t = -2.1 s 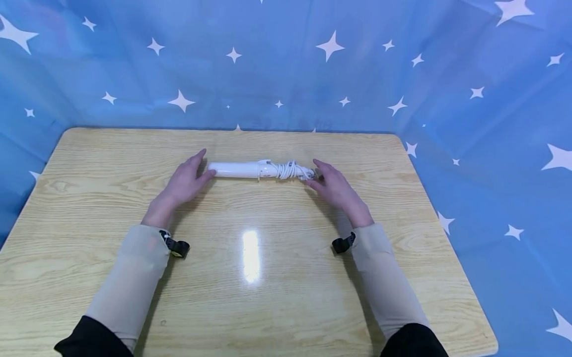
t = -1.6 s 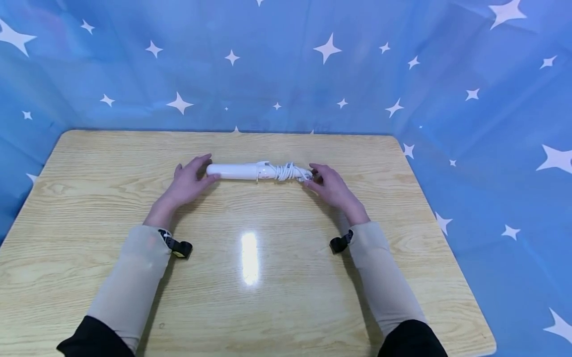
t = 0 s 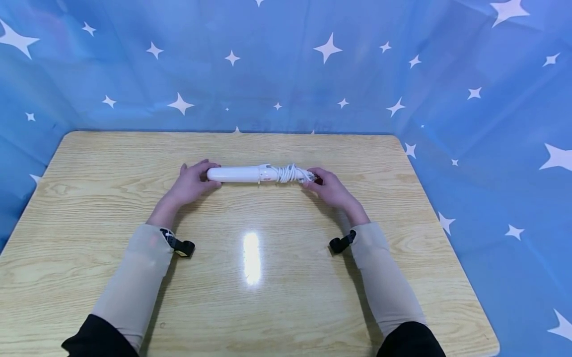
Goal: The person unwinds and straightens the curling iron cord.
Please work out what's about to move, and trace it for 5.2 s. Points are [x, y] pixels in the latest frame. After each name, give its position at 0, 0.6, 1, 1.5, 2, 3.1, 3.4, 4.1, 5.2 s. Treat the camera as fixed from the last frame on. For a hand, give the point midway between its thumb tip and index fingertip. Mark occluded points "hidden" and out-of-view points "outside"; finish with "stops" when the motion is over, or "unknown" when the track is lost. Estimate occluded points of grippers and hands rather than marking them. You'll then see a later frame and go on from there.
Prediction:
white curling iron with cord: [259, 175] [258, 171] [254, 174] [251, 172] [246, 169] [247, 165] [247, 165] [249, 166] [244, 166]
left hand: [226, 174] [224, 172] [220, 175] [216, 174] [211, 171] [217, 165] [217, 164] [217, 163] [208, 160]
right hand: [311, 177] [314, 173] [313, 179] [314, 171] [310, 165] [314, 167] [314, 171] [316, 173] [320, 169]

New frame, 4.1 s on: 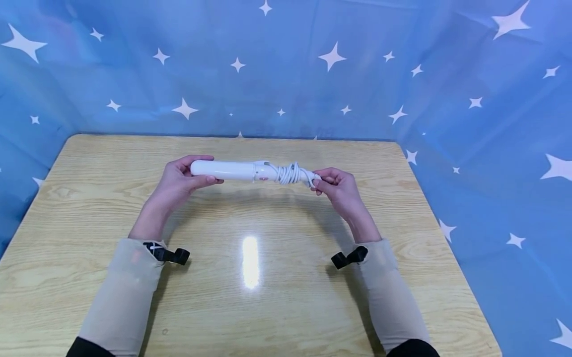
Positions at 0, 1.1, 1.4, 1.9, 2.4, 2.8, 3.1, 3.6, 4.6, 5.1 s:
white curling iron with cord: [253, 172] [248, 171] [246, 167] [245, 163] [238, 161] stops
left hand: [222, 168] [213, 165] [209, 163] [206, 161] [199, 159] stops
right hand: [320, 179] [324, 175] [323, 177] [324, 189] [317, 203] [317, 203] [317, 201] [326, 194] [335, 190] [333, 183]

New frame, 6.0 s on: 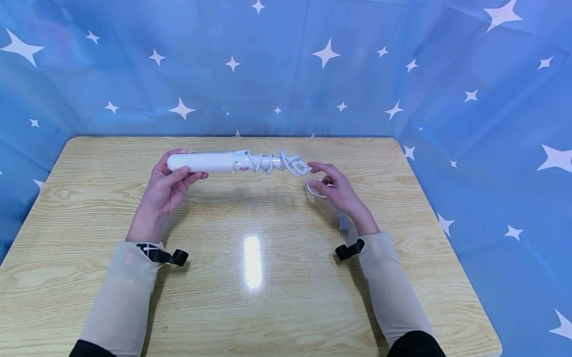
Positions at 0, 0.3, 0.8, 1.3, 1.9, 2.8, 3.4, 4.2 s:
white curling iron with cord: [232, 162] [233, 164] [229, 164] [223, 162] [221, 160] [220, 160] [218, 158] [212, 156]
left hand: [193, 160] [194, 162] [190, 162] [184, 163] [182, 161] [179, 161] [177, 160] [171, 159]
right hand: [318, 172] [322, 171] [328, 171] [351, 165] [357, 172] [340, 171] [316, 167] [310, 180]

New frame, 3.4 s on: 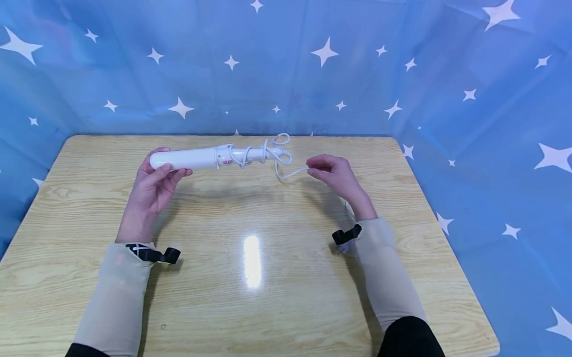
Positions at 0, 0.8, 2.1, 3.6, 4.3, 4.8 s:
white curling iron with cord: [216, 157] [211, 155] [200, 159] [198, 162] stops
left hand: [175, 158] [170, 158] [158, 160] [155, 162] stops
right hand: [315, 166] [309, 179] [357, 166] [299, 166] [319, 167] [335, 166]

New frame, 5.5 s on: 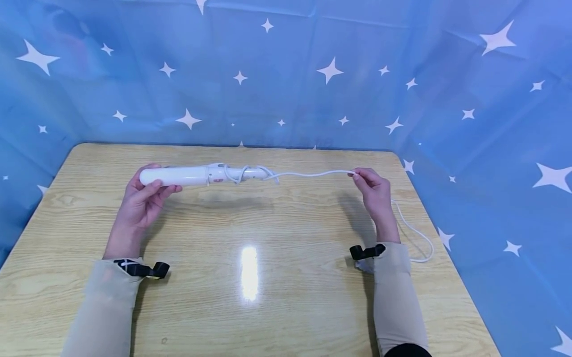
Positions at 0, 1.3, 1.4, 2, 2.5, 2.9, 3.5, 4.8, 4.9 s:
white curling iron with cord: [207, 175] [208, 173] [208, 173] [208, 172] [204, 170] [200, 171] [192, 168] [200, 170] [199, 170]
left hand: [165, 174] [166, 172] [166, 172] [167, 169] [162, 169] [158, 170] [151, 169] [157, 169] [157, 170]
right hand: [359, 173] [321, 176] [313, 180] [298, 195] [297, 197] [304, 197] [335, 175] [316, 170] [314, 169]

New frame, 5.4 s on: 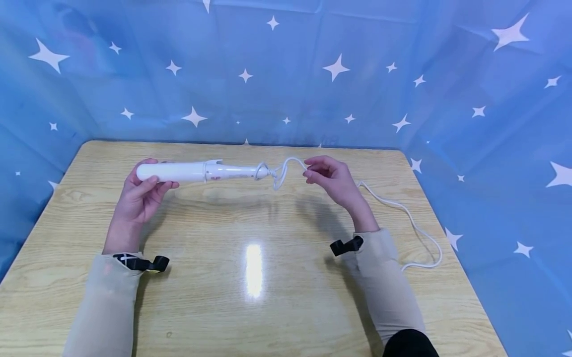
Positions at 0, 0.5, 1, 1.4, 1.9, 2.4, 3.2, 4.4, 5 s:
white curling iron with cord: [205, 172] [201, 171] [196, 173] [192, 167] [191, 166] [169, 162] [178, 166] [187, 167] [181, 174]
left hand: [163, 169] [157, 169] [153, 172] [149, 169] [147, 167] [128, 167] [134, 167] [141, 166] [132, 169]
right hand: [313, 168] [315, 170] [323, 175] [332, 179] [341, 181] [357, 180] [343, 186] [300, 205] [312, 196]

